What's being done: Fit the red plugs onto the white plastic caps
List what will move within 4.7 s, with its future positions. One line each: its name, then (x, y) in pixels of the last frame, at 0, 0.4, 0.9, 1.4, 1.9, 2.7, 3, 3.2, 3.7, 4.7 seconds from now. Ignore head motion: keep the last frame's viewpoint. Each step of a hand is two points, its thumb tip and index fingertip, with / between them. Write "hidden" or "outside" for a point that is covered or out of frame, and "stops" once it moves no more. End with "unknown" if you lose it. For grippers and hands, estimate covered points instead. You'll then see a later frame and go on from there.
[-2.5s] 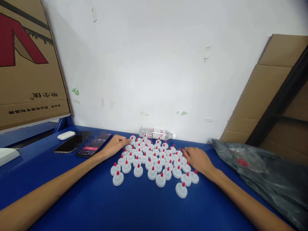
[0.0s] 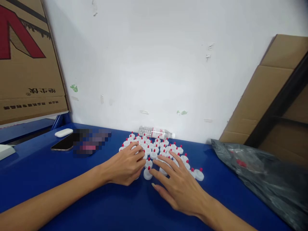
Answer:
white plastic cap: (148, 174) (148, 174) (152, 180) (158, 193) (159, 198) (160, 191) stops
white plastic cap: (148, 164) (148, 164) (148, 164) (148, 164) (148, 164) (148, 164) (148, 164) (152, 171) (162, 172) (160, 175)
small red plug: (149, 168) (149, 168) (147, 182) (148, 189) hidden hidden (143, 191) stops
small red plug: (148, 158) (148, 158) (148, 158) (148, 158) (148, 158) (148, 158) (148, 158) (151, 165) (152, 169) hidden
left hand: (142, 168)/(140, 167) (142, 170)/(138, 171) (154, 186)/(147, 179) (152, 193)/(149, 194) (155, 185)/(145, 198) (142, 195)/(139, 193) (146, 169)/(152, 160) (148, 170)/(152, 164) (152, 172)/(155, 170) (158, 166)/(147, 183)
right hand: (155, 186)/(149, 172) (151, 195)/(148, 179) (146, 211)/(148, 171) (152, 204)/(156, 198) (153, 207)/(158, 197) (157, 194)/(155, 194) (159, 188)/(158, 188) (160, 184)/(158, 186) (161, 188)/(151, 177) (163, 188)/(155, 182)

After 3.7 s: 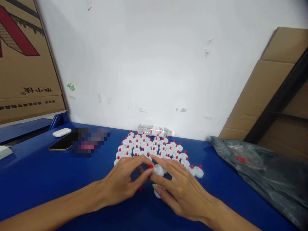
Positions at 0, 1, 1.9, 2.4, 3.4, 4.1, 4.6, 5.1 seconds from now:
white plastic cap: (158, 171) (156, 174) (159, 179) (165, 158) (168, 185) stops
white plastic cap: (163, 167) (163, 167) (163, 167) (163, 167) (163, 167) (163, 168) (160, 170) (160, 185)
small red plug: (151, 167) hidden hidden (143, 166) hidden hidden hidden hidden
small red plug: (164, 163) (164, 163) (164, 163) (164, 163) (164, 163) (164, 163) (155, 168) hidden
left hand: (150, 170)/(153, 169) (156, 164)/(145, 181) (155, 172)/(144, 188) (148, 167)/(146, 173) (146, 178)/(152, 180) (148, 174)/(153, 174) (150, 175)/(157, 166) (154, 176)/(145, 191)
right hand: (159, 187)/(149, 176) (161, 187)/(153, 180) (166, 186)/(157, 192) (170, 166)/(163, 160) (166, 182)/(168, 182) (164, 176)/(161, 173) (164, 180)/(157, 176) (162, 188)/(162, 197)

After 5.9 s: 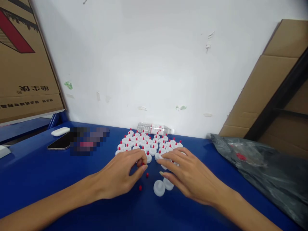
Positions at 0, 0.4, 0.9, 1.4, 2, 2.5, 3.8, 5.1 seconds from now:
white plastic cap: (160, 158) (160, 171) stops
white plastic cap: hidden hidden (171, 167) (170, 152) (160, 180) (174, 158) (169, 168) (169, 168)
white plastic cap: hidden hidden hidden (180, 170) (180, 170) (180, 170) (174, 154) (178, 159)
small red plug: hidden hidden (173, 160) (173, 155) hidden hidden (149, 175) (149, 175)
left hand: (146, 167)/(142, 170) (142, 173)/(146, 176) (143, 180)/(152, 174) (145, 167)/(150, 169) (151, 177)/(150, 181) (145, 169)/(140, 181) (145, 167)/(155, 164) (146, 173)/(149, 176)
right hand: (163, 174)/(158, 165) (163, 178)/(156, 172) (171, 160)/(173, 161) (173, 158)/(172, 157) (158, 187)/(154, 176) (175, 155)/(170, 153) (175, 158)/(172, 152) (176, 162)/(177, 161)

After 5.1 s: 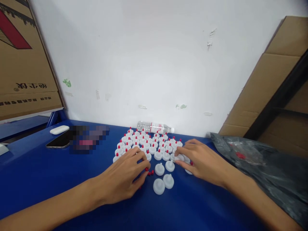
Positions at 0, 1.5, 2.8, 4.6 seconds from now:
white plastic cap: (179, 158) (177, 167) stops
white plastic cap: (189, 169) (186, 163) (181, 155) (186, 169)
left hand: (146, 171)/(149, 175) (146, 169)/(154, 172) (148, 176)/(144, 182) (141, 162)/(131, 172)
right hand: (177, 161)/(178, 159) (188, 166)/(187, 160) (179, 154)/(173, 150) (199, 162)/(202, 161)

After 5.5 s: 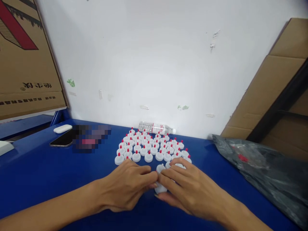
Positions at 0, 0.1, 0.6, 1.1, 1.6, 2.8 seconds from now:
white plastic cap: (161, 185) (165, 171) (199, 162) (197, 168) stops
white plastic cap: (149, 157) (149, 157) (149, 157) (149, 157) (149, 157) (172, 220)
small red plug: (177, 170) (173, 172) (151, 180) (152, 178) (152, 178) hidden
left hand: (153, 181)/(147, 189) (149, 174)/(141, 185) (151, 183)/(152, 185) (139, 152)/(134, 156) (143, 159)/(151, 152) (167, 210)/(154, 214)
right hand: (159, 192)/(158, 181) (170, 175)/(163, 170) (197, 159)/(197, 158) (195, 165)/(198, 170) (196, 155)/(195, 161) outside/(163, 202)

